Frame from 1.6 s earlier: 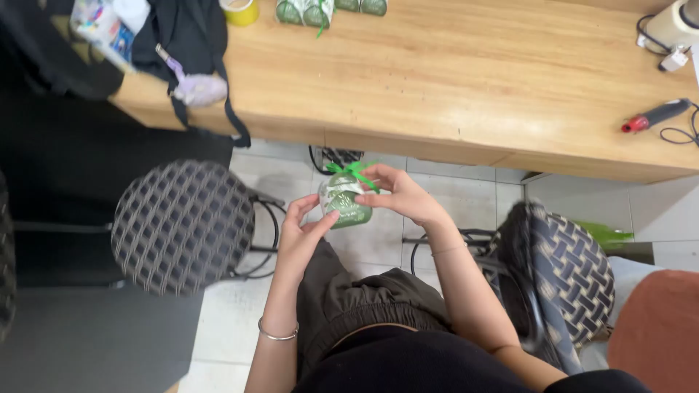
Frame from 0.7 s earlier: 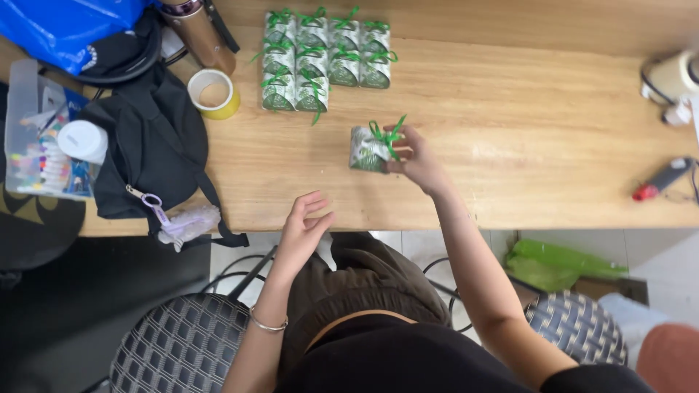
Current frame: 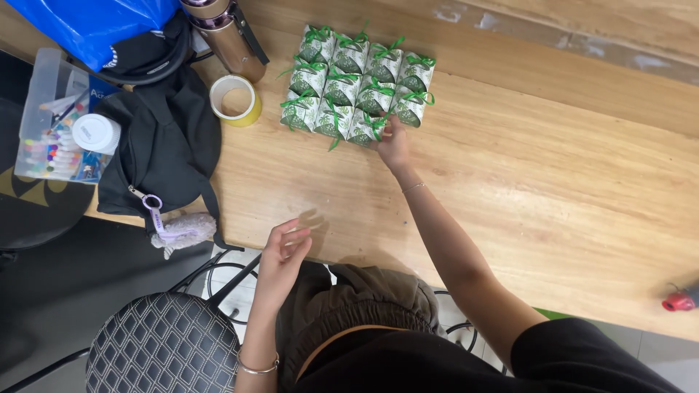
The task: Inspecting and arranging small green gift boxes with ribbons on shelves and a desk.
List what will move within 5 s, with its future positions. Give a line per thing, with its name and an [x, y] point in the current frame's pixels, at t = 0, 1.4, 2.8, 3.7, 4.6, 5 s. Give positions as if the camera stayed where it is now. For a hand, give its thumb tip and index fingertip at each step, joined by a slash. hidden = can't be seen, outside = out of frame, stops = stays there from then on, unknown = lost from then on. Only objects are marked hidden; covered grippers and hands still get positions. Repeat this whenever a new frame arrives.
green gift box with ribbon: [367, 129] [313, 286] hidden hidden hidden hidden
left hand: [308, 242]/[298, 221] outside outside outside outside outside
right hand: [367, 143]/[380, 112] outside outside outside outside outside

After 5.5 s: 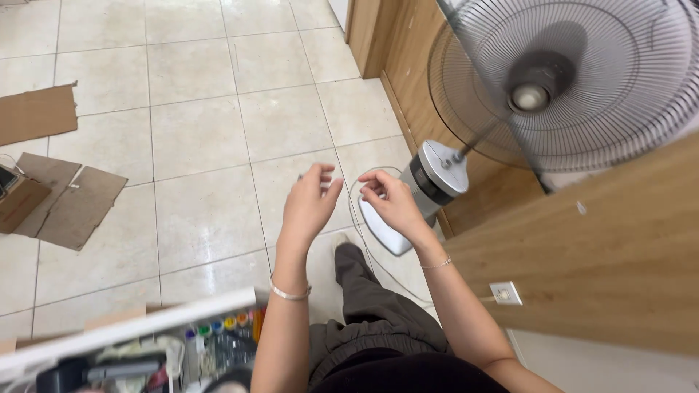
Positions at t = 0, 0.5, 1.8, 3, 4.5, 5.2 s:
left hand: [340, 180]/[330, 169] [302, 41]/[297, 38] outside outside outside outside
right hand: [364, 189]/[360, 182] [326, 41]/[325, 36] outside outside outside outside

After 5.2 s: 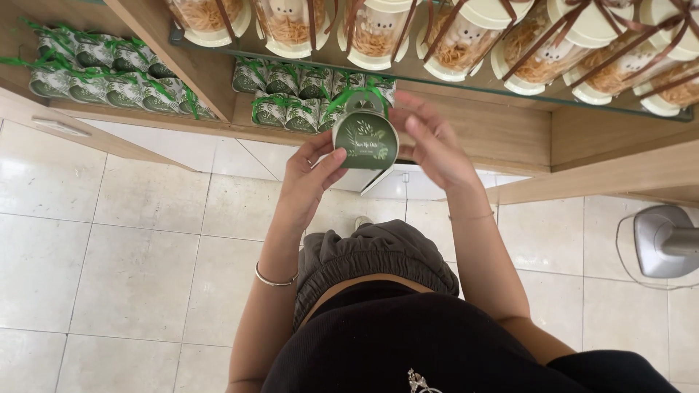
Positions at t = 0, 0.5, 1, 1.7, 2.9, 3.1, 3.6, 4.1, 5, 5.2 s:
green gift box with ribbon: [365, 135] [372, 136] [383, 123] [353, 149] [373, 148] [377, 152] [385, 157] [385, 169] [362, 162] [356, 162]
left hand: [339, 153]/[336, 134] [345, 151]/[341, 132] [386, 182]/[362, 133] [366, 171]/[320, 118] [335, 152]/[345, 127] [336, 157]/[346, 130] [357, 155]/[340, 128] [330, 150]/[319, 125] [359, 176]/[325, 131] [375, 184]/[325, 134]
right hand: [412, 121]/[397, 96] [393, 154]/[385, 128] [384, 155]/[412, 114] [361, 195]/[359, 157] [408, 156]/[410, 121] [410, 157]/[411, 121] [401, 172]/[425, 117] [414, 177]/[425, 122] [406, 166]/[404, 132] [379, 181]/[394, 132]

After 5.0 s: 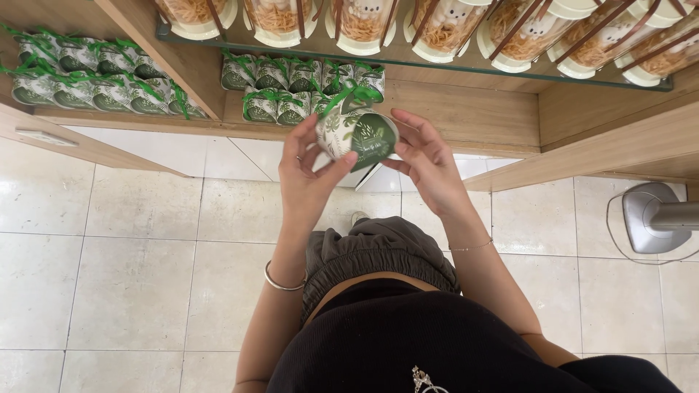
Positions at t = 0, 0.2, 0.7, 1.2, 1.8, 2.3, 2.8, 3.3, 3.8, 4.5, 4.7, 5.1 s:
green gift box with ribbon: [356, 135] [350, 133] [378, 145] [406, 213] [545, 313] outside outside outside outside outside outside outside
left hand: [353, 156]/[317, 115] [370, 164]/[317, 116] [385, 211]/[367, 173] [365, 223]/[349, 166] [521, 335]/[544, 269] outside outside outside outside outside outside outside
right hand: [399, 145]/[395, 113] [374, 161]/[385, 112] [391, 165]/[399, 121] [425, 237]/[418, 156] [603, 362]/[569, 265] outside outside outside outside outside outside outside

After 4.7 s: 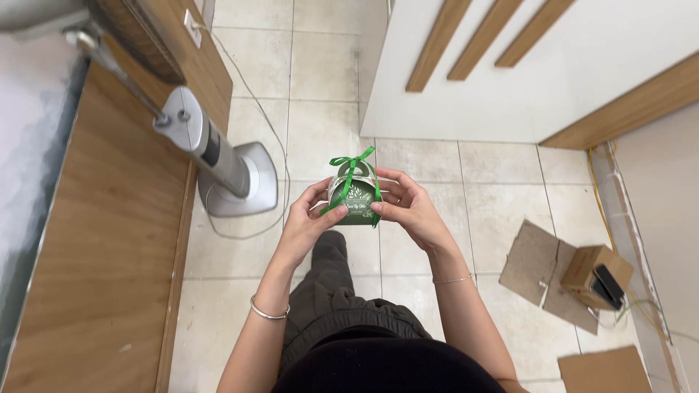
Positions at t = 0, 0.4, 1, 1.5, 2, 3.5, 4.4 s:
green gift box with ribbon: [353, 198] [332, 44] outside outside outside outside outside
left hand: [345, 209]/[334, 180] [321, 42]/[315, 31] outside outside outside outside outside
right hand: [374, 207]/[373, 172] [348, 34]/[349, 15] outside outside outside outside outside

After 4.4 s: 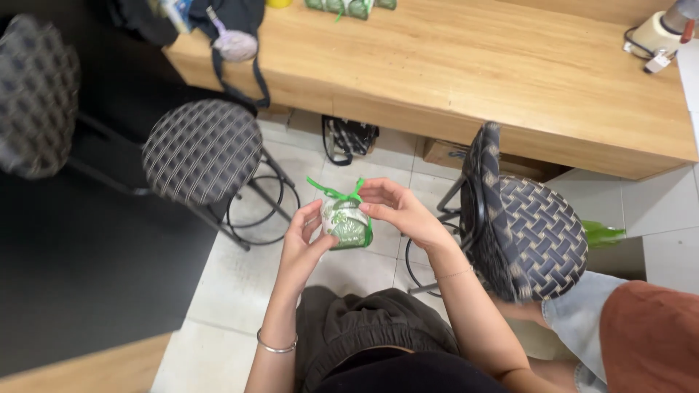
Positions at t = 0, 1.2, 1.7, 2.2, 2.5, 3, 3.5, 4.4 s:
green gift box with ribbon: [346, 224] [372, 13] outside [380, 5] outside [381, 1] [381, 1] hidden
left hand: [335, 239]/[321, 202] [357, 18]/outside [335, 8]/[328, 5] outside [335, 0]/[330, 2] [323, 20]/[318, 19] [266, 79]/[256, 75] outside
right hand: [364, 209]/[360, 187] outside outside outside outside outside [269, 53]/[261, 52] [179, 389]/outside

